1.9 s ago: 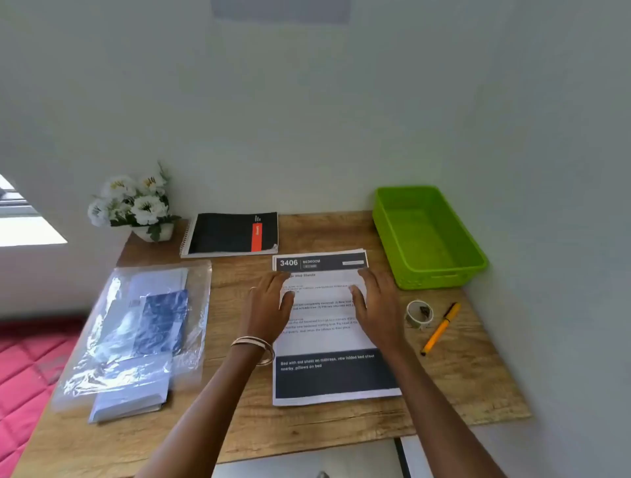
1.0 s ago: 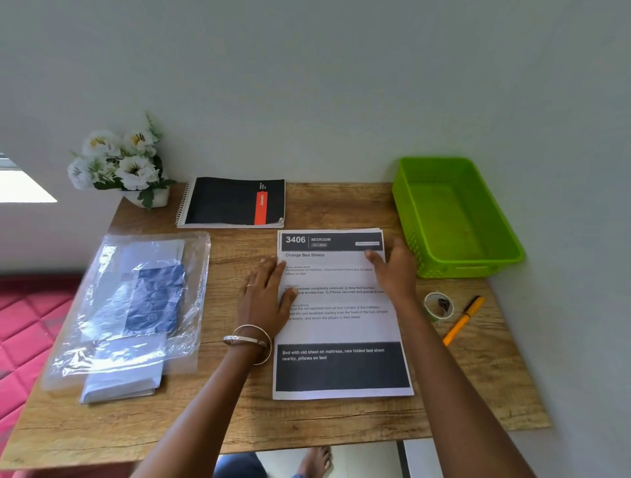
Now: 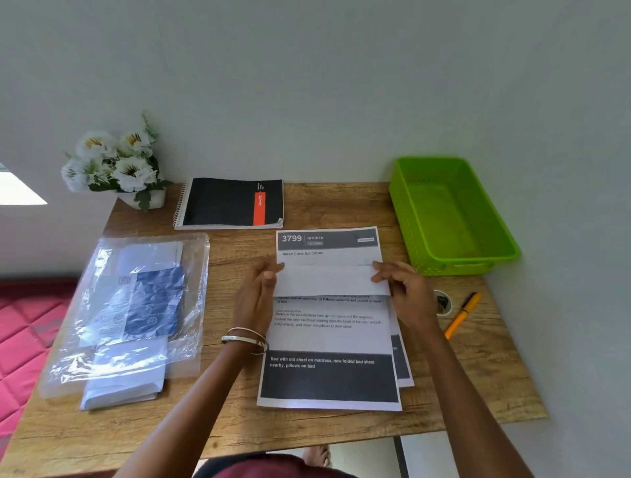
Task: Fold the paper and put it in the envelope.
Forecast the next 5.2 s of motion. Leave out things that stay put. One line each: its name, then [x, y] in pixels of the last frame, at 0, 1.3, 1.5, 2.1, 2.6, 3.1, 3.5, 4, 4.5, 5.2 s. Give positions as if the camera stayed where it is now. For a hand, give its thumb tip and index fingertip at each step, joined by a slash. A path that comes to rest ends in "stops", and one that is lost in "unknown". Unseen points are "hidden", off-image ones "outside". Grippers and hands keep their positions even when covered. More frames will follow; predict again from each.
printed paper sheet numbered 3406: [329, 333] [330, 327] [332, 326] [332, 307] [333, 305] [334, 306] [336, 298] [335, 283] [323, 278] [330, 279]
left hand: [276, 269]/[283, 260] [294, 299]/[290, 271] [291, 299]/[291, 271] [302, 330]/[293, 273] [303, 339]/[293, 274] [300, 348]/[300, 326] [296, 330]/[303, 318] [294, 279]/[274, 248] [292, 297]/[295, 275] [293, 301]/[289, 283]
right hand: [394, 283]/[375, 279] [331, 396]/[320, 331] [339, 388]/[329, 347] [337, 324]/[333, 310] [367, 336]/[367, 314] [391, 352]/[376, 327] [379, 321]/[370, 306] [384, 280]/[388, 262] [327, 291]/[332, 266] [346, 299]/[360, 260]

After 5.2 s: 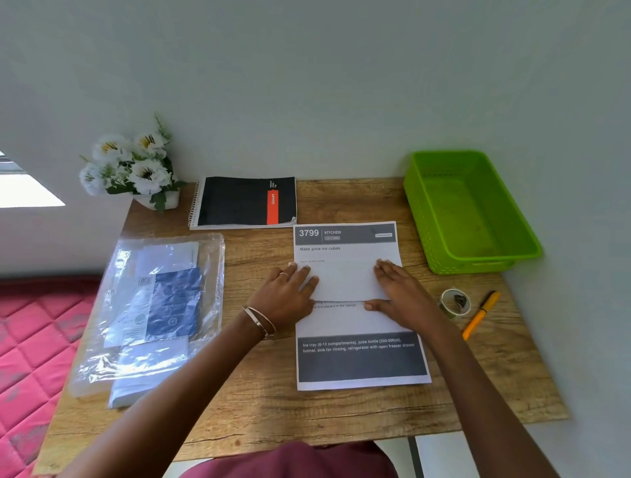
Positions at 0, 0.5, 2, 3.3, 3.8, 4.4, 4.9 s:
printed paper sheet numbered 3406: [345, 279] [338, 270] [338, 307] [272, 319] stops
white envelope: hidden hidden hidden hidden [131, 376] [64, 368] [212, 329]
left hand: [308, 300]/[304, 282] [288, 266]/[294, 260] [298, 323]/[303, 302] [132, 400]/[131, 401] [121, 407]/[119, 369] [110, 388]/[124, 361] [188, 377]/[181, 316]
right hand: [362, 298]/[375, 258] [378, 286]/[375, 270] [353, 306]/[370, 280] [176, 397]/[170, 376] [145, 407]/[154, 393] [147, 292]/[136, 301] [278, 304]/[276, 307]

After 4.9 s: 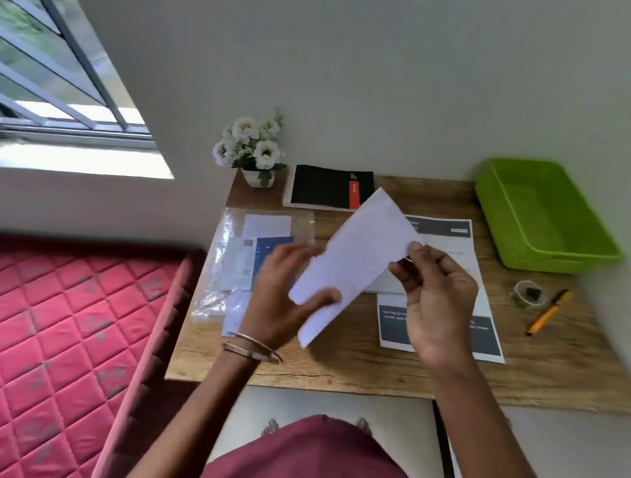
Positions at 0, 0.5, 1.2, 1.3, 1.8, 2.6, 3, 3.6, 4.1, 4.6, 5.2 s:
printed paper sheet numbered 3406: [386, 283] [386, 283] [386, 283] [386, 283] [386, 283] [386, 283] [386, 283] [431, 276] [455, 253] [457, 262] [461, 271]
white envelope: [355, 261] [367, 272] [364, 287] [359, 290] [356, 301] [359, 297] [358, 292] [334, 279] [319, 275] [316, 273] [312, 278]
left hand: [339, 293]/[325, 251] [355, 270]/[366, 267] [400, 317]/[392, 243] [402, 335]/[402, 252] [401, 344]/[400, 262] [381, 324]/[387, 257] [388, 323]/[387, 256] [369, 301]/[360, 245] [353, 296]/[342, 241] [352, 294]/[340, 237] [352, 301]/[341, 242]
right hand: [412, 247]/[411, 249] [438, 265]/[441, 260] [431, 281]/[430, 272] [429, 281]/[424, 272] [416, 297]/[414, 282] [417, 284]/[418, 277] [414, 286]/[411, 276] [430, 278]/[470, 276] [482, 260]/[489, 254] [485, 275]/[491, 269] [493, 283]/[499, 271]

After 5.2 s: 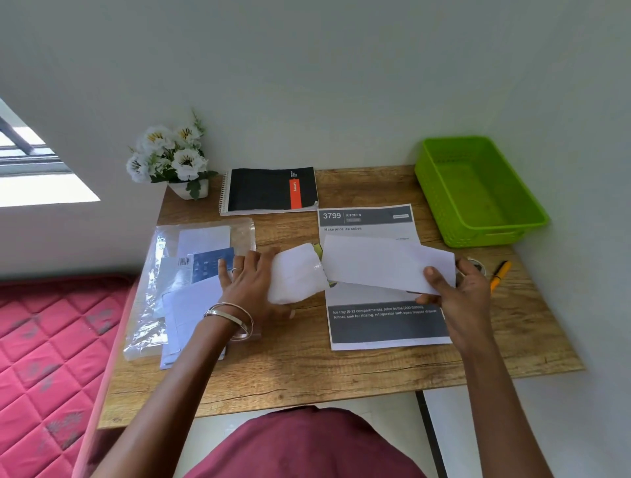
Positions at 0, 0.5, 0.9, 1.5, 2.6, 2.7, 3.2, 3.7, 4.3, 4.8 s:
printed paper sheet numbered 3406: [387, 264] [385, 271] [359, 278] hidden hidden hidden hidden hidden hidden hidden
white envelope: [249, 291] [268, 298] [278, 306] [280, 309] [286, 318] [286, 318] [297, 252] [348, 268] [345, 281] [350, 285]
left hand: [295, 307]/[277, 248] [308, 319]/[293, 252] [320, 327]/[303, 254] [327, 332]/[305, 254] [332, 246]/[329, 249] [330, 241]/[327, 245] [252, 180]/[255, 186] [278, 257]/[283, 263] [282, 299]/[282, 276] [287, 304]/[291, 275]
right hand: [428, 268]/[433, 255] [414, 266]/[432, 244] [369, 272]/[371, 265] [340, 288]/[341, 276] [345, 280]/[356, 256] [348, 281]/[358, 258] [326, 306]/[327, 289] [402, 278]/[400, 262] [405, 283]/[423, 264] [397, 284]/[413, 267]

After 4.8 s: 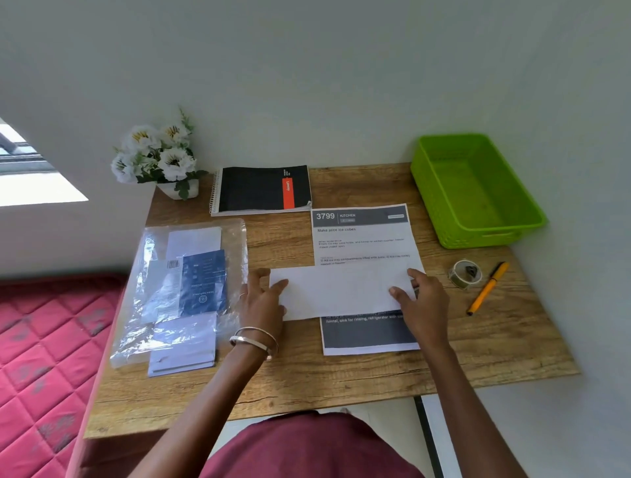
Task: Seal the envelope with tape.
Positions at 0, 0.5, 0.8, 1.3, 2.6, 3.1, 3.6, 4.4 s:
small tape roll: [466, 274] [466, 274] [466, 272] [450, 272] [429, 286] [466, 274] stops
yellow-green piece of tape: hidden hidden hidden hidden [409, 271] [400, 264] [404, 267] [394, 274]
left hand: [279, 308]/[283, 278] [310, 297]/[315, 269] [374, 298]/[379, 281] [443, 284]/[442, 269] [394, 270]/[401, 274] [387, 264]/[394, 268] [386, 255]/[392, 254] [388, 268]/[387, 258]
right hand: [391, 287]/[408, 270] [452, 282]/[449, 272] [474, 292]/[468, 274] [445, 284]/[448, 279] [431, 292]/[429, 287] [460, 284]/[465, 278] [424, 257]/[406, 266] [400, 264]/[410, 250]

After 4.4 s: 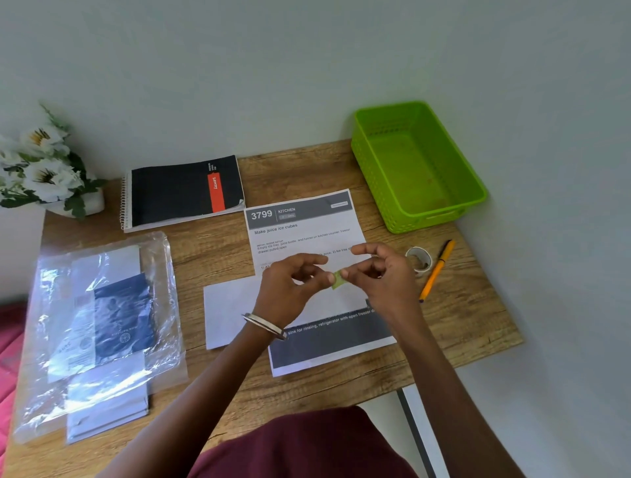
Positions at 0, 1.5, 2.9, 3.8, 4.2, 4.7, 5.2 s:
white envelope: [261, 306] [261, 306] [261, 306] [261, 306] [261, 306] [261, 306] [300, 299]
yellow-green piece of tape: [337, 279] [339, 266] stops
left hand: [330, 274]/[328, 261] [333, 261]/[319, 251] [331, 265]/[329, 258] [331, 266]/[328, 261] [332, 266]/[328, 262] [318, 275]/[322, 262] [256, 299]/[210, 284]
right hand: [341, 268]/[351, 250] [345, 259]/[364, 241] [346, 258]/[364, 235] [339, 254]/[364, 235] [338, 261]/[364, 236] [339, 267]/[361, 247] [335, 279]/[355, 269]

